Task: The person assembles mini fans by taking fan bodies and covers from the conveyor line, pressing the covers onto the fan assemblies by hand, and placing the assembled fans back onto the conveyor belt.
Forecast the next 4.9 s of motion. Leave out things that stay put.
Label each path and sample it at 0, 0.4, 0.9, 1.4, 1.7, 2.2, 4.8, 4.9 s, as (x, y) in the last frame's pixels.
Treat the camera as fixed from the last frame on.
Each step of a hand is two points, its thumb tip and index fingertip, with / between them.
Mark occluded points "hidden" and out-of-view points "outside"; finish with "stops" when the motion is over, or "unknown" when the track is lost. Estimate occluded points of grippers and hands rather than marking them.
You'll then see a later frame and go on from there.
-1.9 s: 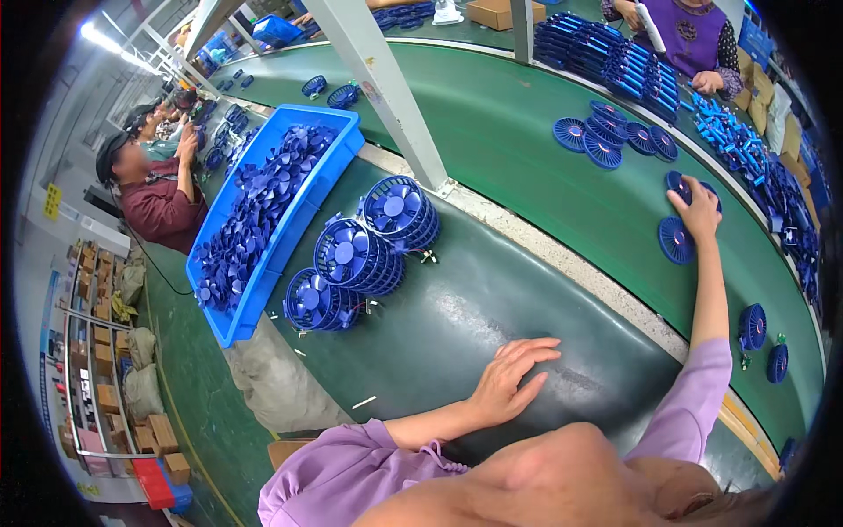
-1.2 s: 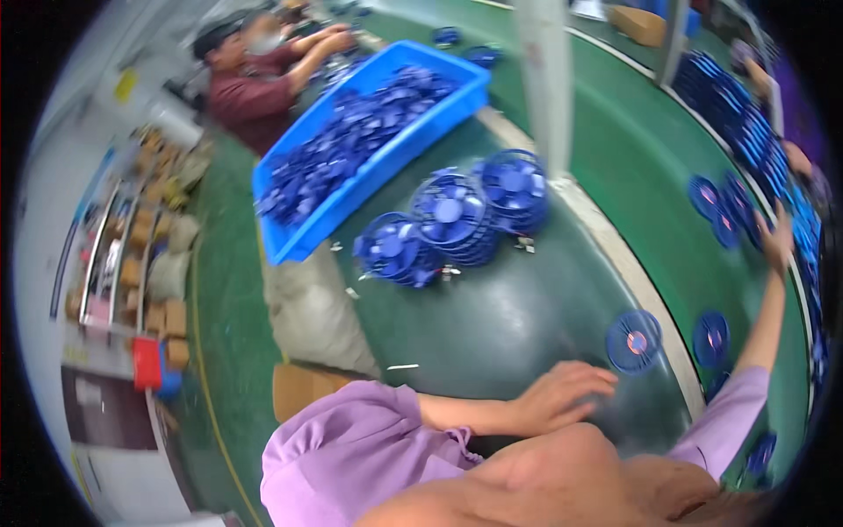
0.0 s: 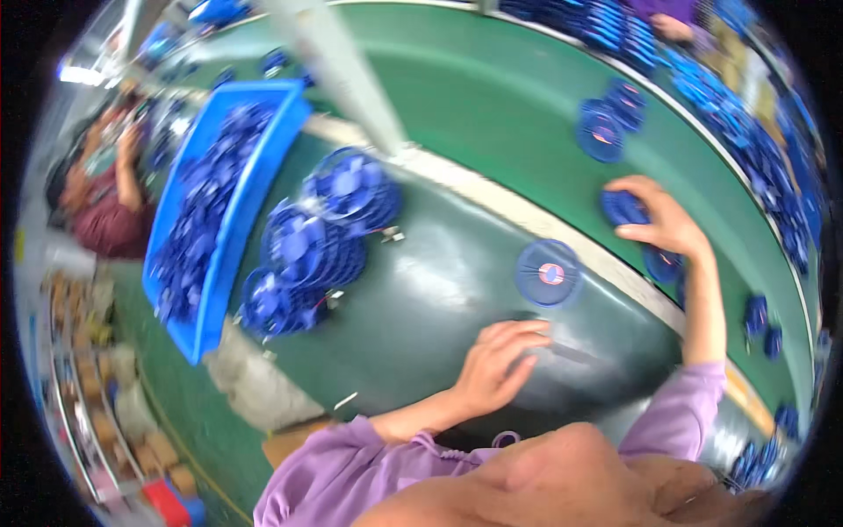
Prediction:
round blue fan cover: hidden hidden hidden (723, 327) (723, 327) (723, 327) (720, 295) (720, 295)
round blue fan cover: hidden hidden (642, 198) (625, 341) stops
round blue fan cover: (601, 137) (601, 137) (608, 213) (563, 328) stops
round blue fan cover: hidden (648, 112) (623, 166) (607, 170) (617, 176) (552, 347) stops
round blue fan cover: hidden hidden hidden hidden hidden (524, 328) (498, 355) (498, 355)
round blue fan cover: (548, 273) (548, 273) (548, 273) (548, 273) (548, 273) (520, 314) (496, 332) (496, 332)
round blue fan cover: (624, 208) (566, 383) stops
round blue fan cover: (622, 208) (546, 376) stops
left hand: (532, 358)/(546, 341) (538, 360)/(551, 346) (534, 357)/(546, 344) (531, 349)/(543, 336) (536, 348)/(551, 335) (530, 341)/(541, 323) unknown
right hand: (621, 236)/(615, 189) (637, 102)/(652, 79) (619, 178)/(608, 148) (633, 218)/(628, 209) (604, 181)/(621, 146) (611, 275)/(612, 238) (714, 295)/(732, 282) (715, 296)/(733, 284)

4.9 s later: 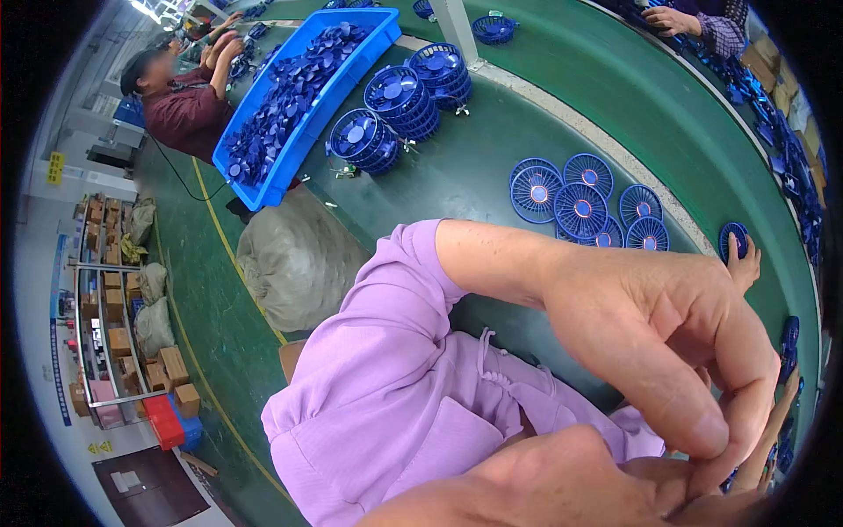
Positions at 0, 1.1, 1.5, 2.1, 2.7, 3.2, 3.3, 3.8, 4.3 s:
blue mini fan body: (494, 29) (494, 29) (494, 29) (494, 29) (494, 29) (577, 71) (583, 74) (622, 129) (612, 188)
round blue fan cover: (734, 242) (709, 232) (689, 255) (682, 262) (675, 261) (662, 272) (664, 272) (665, 212) (622, 190)
left hand: (712, 456)/(708, 489) outside outside outside (609, 251)/(635, 249) (566, 60)/(547, 45) (569, 62)/(553, 52) (615, 106)/(616, 105) (625, 145)/(647, 161)
right hand: (729, 242)/(746, 234) (705, 235)/(718, 223) (685, 249)/(701, 233) (666, 262)/(699, 240) (663, 264)/(695, 241) (644, 283)/(680, 250) (644, 285)/(680, 250) (651, 223)/(689, 182) (608, 198)/(632, 155)

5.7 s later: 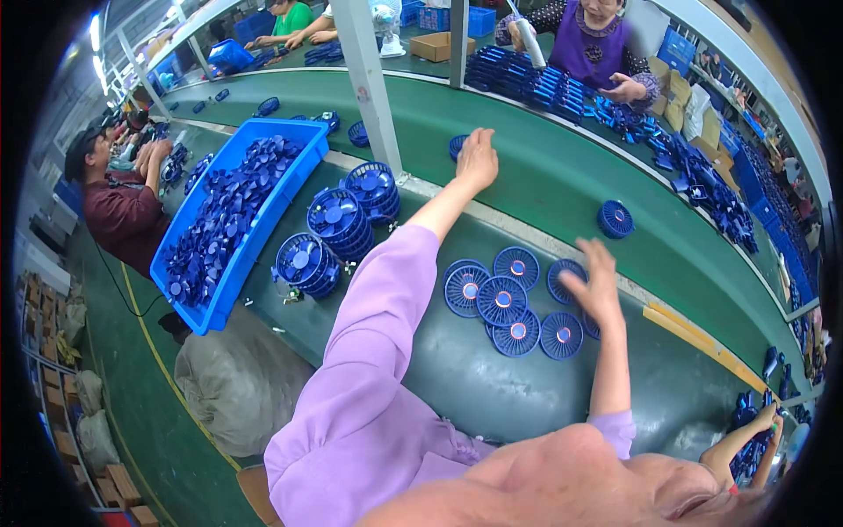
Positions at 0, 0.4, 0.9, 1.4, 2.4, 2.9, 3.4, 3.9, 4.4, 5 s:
blue mini fan body: (461, 149) (490, 160) (527, 193) (551, 263) (619, 254) (664, 232) stops
blue mini fan body: hidden hidden (407, 137) (407, 137) (407, 137) (412, 148) (453, 181) (504, 212) (534, 252) (549, 241)
round blue fan cover: (568, 281) (568, 284) (582, 248) (557, 267) (619, 254) (664, 231) stops
round blue fan cover: (516, 267) (516, 267) (516, 267) (516, 267) (516, 267) (516, 267) (524, 272) (546, 254) (541, 254) (552, 242)
left hand: (494, 151)/(494, 131) (486, 155)/(490, 145) (506, 175)/(509, 180) (535, 221)/(558, 229) (555, 246)/(556, 234) (445, 155)/(441, 135) (451, 163)/(446, 158) (493, 190)/(489, 191) (511, 212)/(536, 222) (532, 234)/(531, 219)
right hand: (568, 278)/(585, 243) (553, 307)/(568, 266) (552, 264)/(579, 222) (528, 281)/(549, 232) (590, 237)/(601, 225) (529, 281)/(525, 249) (511, 296)/(521, 265) (525, 268)/(548, 233) (513, 276)/(542, 223) (542, 243)/(545, 219)

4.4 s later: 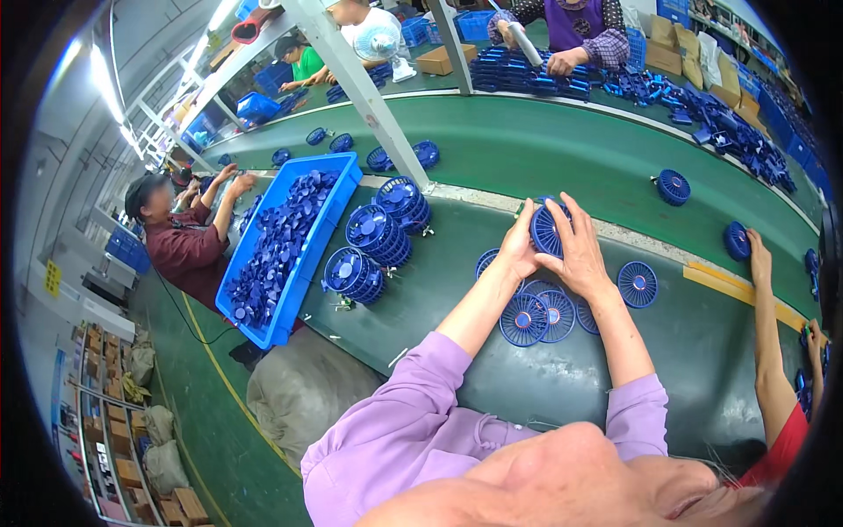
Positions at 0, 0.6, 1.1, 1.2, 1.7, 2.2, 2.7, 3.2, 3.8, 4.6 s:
blue mini fan body: (545, 229) (550, 214) (635, 178) stops
blue mini fan body: (425, 154) (425, 154) (425, 154) (440, 151) (470, 156) (568, 191) (563, 204) (585, 241) (584, 230) (686, 243)
blue mini fan body: hidden hidden (451, 154) (451, 154) (451, 154) (451, 154) (451, 154) (451, 154) (451, 154) (481, 168)
round blue fan cover: (552, 229) (553, 214) (636, 177) stops
round blue fan cover: (636, 285) (636, 285) (636, 285) (636, 285) (637, 284) (638, 286) (639, 284) (590, 241) (586, 231) (686, 243)
left hand: (529, 200)/(556, 204) (547, 215)/(547, 202) (483, 170)/(467, 150) (471, 168)/(458, 150) (468, 171)/(468, 164) (550, 200)/(551, 193) (562, 189)/(555, 187) (560, 201)/(591, 210) (573, 227)/(574, 212) (480, 159)/(485, 139)
right hand: (540, 259)/(554, 203) (558, 222)/(560, 199) (630, 266)/(644, 233) (633, 302)/(646, 264) (629, 308)/(643, 272) (626, 310)/(643, 272) (635, 306)/(656, 267) (572, 270)/(589, 212) (594, 247)/(586, 209) (525, 352)/(510, 297)

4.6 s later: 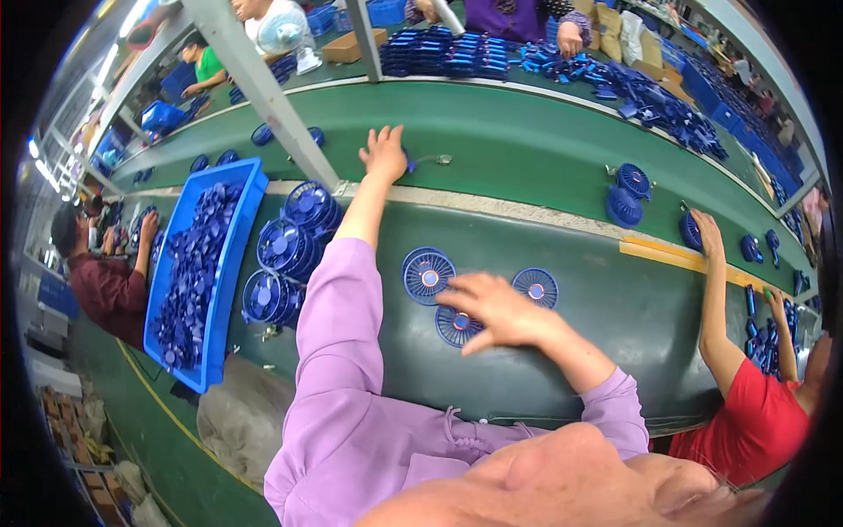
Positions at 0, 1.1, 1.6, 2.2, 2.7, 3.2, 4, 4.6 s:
blue mini fan body: (398, 161) (480, 256) (472, 244) (485, 221) (654, 193) stops
blue mini fan body: hidden (300, 169) (300, 169) (300, 169) (300, 169) (391, 165) (415, 275) (462, 244)
round blue fan cover: (460, 321) (499, 231) (494, 225) (496, 215) (654, 193) stops
round blue fan cover: (429, 278) (429, 278) (429, 278) (429, 278) (429, 278) (439, 263) (493, 216) (506, 210)
left hand: (394, 149)/(398, 127) (476, 186)/(499, 190) (496, 197)/(502, 193) (514, 208)/(493, 186) (406, 150)/(386, 132) (424, 151)/(415, 146) (475, 173)/(494, 174) (514, 211)/(499, 189)
right hand: (470, 350)/(445, 297) (487, 248)/(511, 188) (507, 233)/(515, 189) (529, 193)/(521, 179) (445, 305)/(428, 257) (448, 288)/(438, 242) (491, 236)/(509, 176) (534, 205)/(504, 195)

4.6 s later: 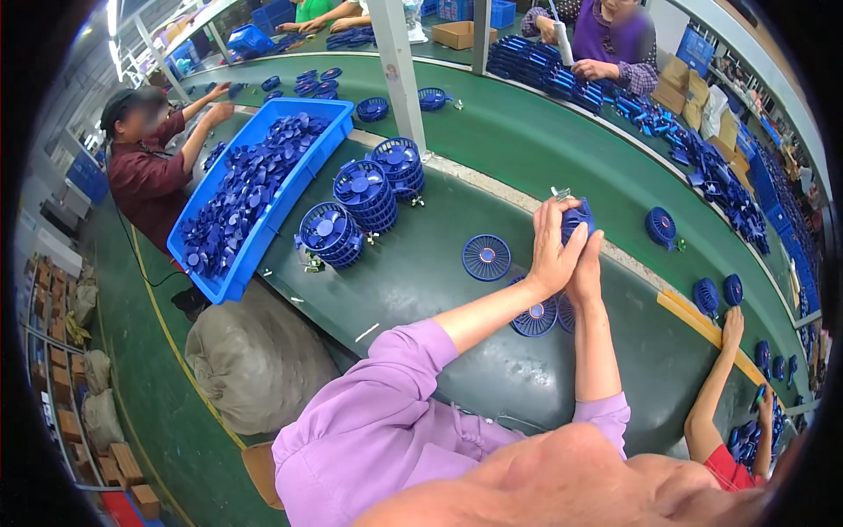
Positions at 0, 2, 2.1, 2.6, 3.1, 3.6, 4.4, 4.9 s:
blue mini fan body: (576, 223) (663, 219) stops
blue mini fan body: (431, 99) (540, 171) (543, 178) (558, 213) (565, 194) (653, 208) stops
blue mini fan body: (371, 109) (371, 109) (371, 109) (371, 109) (371, 109) (371, 109) (511, 163) (589, 212)
round blue fan cover: (580, 223) (664, 219) stops
round blue fan cover: (486, 257) (555, 207) (558, 205) (557, 216) (566, 196) (655, 207) stops
round blue fan cover: (533, 314) (533, 314) (533, 314) (533, 314) (533, 314) (533, 314) (543, 263) (575, 212)
left hand: (581, 228)/(573, 204) (519, 157)/(516, 158) (527, 162)/(527, 165) (524, 186)/(547, 193) (535, 190)/(537, 185) (488, 148)/(477, 125) (484, 155)/(478, 148) (542, 193)/(547, 195)
right hand: (598, 229)/(571, 213) (530, 234)/(557, 193) (537, 230)/(566, 190) (527, 232)/(550, 190) (549, 213)/(555, 187) (567, 232)/(581, 213) (533, 248)/(539, 238) (582, 210)/(587, 191)

